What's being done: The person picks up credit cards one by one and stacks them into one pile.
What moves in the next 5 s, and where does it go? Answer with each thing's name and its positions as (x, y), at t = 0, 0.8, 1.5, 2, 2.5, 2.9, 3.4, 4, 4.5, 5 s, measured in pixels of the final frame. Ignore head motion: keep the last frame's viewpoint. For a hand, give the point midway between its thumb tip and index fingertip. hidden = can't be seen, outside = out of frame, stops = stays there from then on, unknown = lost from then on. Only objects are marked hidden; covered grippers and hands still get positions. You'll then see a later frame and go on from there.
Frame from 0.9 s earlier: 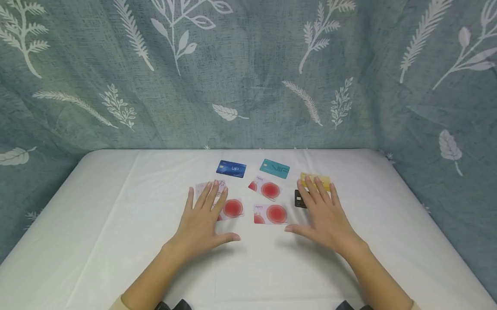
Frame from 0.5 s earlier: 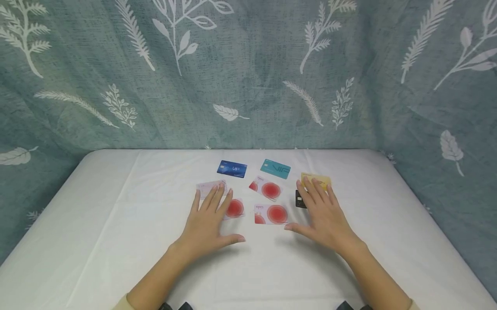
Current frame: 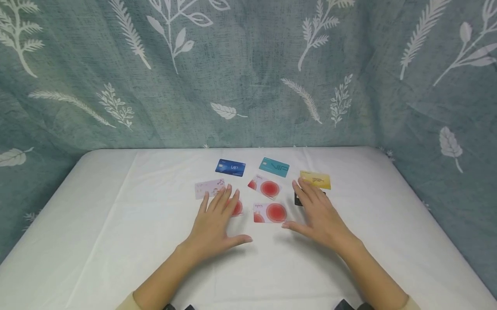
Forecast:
left hand: (251, 212) (255, 210) (259, 211) (263, 209) (263, 210) (262, 210) (262, 210) (262, 210) (262, 209) (263, 214)
right hand: (292, 202) (288, 207) (287, 209) (286, 210) (286, 211) (287, 210) (287, 211) (286, 211) (285, 212) (286, 217)

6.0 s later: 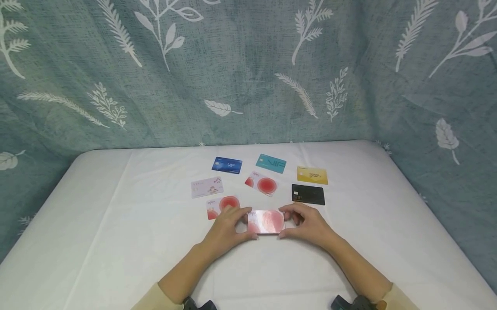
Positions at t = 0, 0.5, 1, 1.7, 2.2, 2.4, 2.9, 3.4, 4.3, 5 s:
white card with red circles: (266, 221) (266, 228) (266, 236) (267, 241) stops
left hand: (260, 220) (260, 228) (260, 237) (259, 242) (258, 243) (258, 243) (257, 242) (257, 241) (257, 238) (252, 222)
right hand: (284, 221) (284, 227) (285, 235) (286, 240) (286, 242) (287, 242) (286, 242) (287, 241) (284, 227) (279, 218)

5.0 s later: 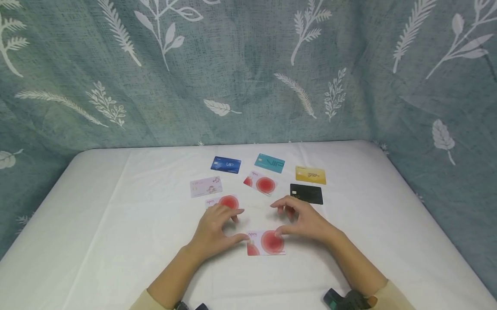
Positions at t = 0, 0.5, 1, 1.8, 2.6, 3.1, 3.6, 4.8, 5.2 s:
left hand: (251, 221) (247, 217) (243, 211) (230, 204) (222, 201) (221, 204) (220, 207) stops
right hand: (278, 218) (272, 212) (265, 209) (251, 200) (243, 197) (243, 200) stops

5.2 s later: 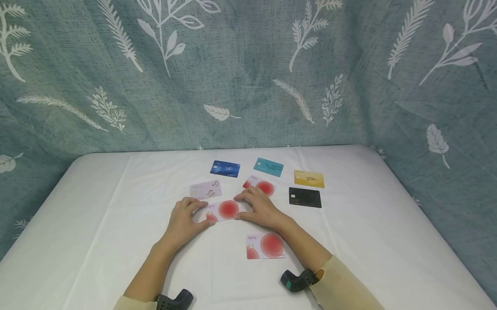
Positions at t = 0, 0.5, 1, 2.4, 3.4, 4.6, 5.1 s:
white card with red circles: (223, 211) (222, 211) (222, 210) (223, 209) (224, 208) (230, 213) (235, 217)
right hand: (242, 206) (243, 206) (243, 205) (242, 204) (242, 205) (249, 211) (254, 216)

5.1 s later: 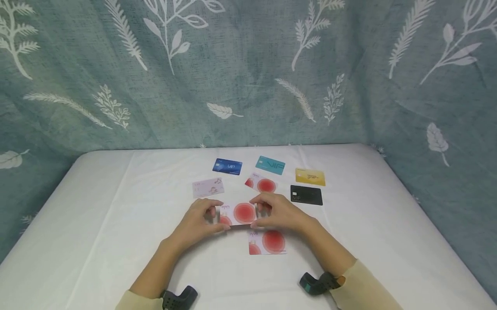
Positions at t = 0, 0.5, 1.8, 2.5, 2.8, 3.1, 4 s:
white card with red circles: (238, 214) (245, 219) (261, 232) (265, 237) (266, 240) stops
left hand: (232, 214) (239, 219) (253, 232) (256, 237) stops
right hand: (256, 213) (263, 218) (279, 231) (283, 237) stops

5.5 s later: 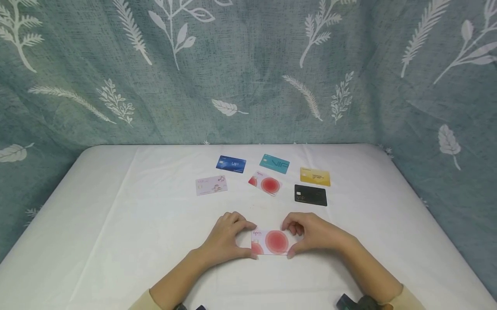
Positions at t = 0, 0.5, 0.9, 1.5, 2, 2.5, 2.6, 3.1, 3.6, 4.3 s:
left hand: (262, 238) (261, 231) (258, 225) (253, 212) (246, 204) (237, 197) (236, 196) (228, 190) (220, 186) (211, 183)
right hand: (289, 239) (289, 231) (285, 224) (276, 213) (270, 204) (265, 197) (264, 196) (257, 189) (247, 182) (234, 179)

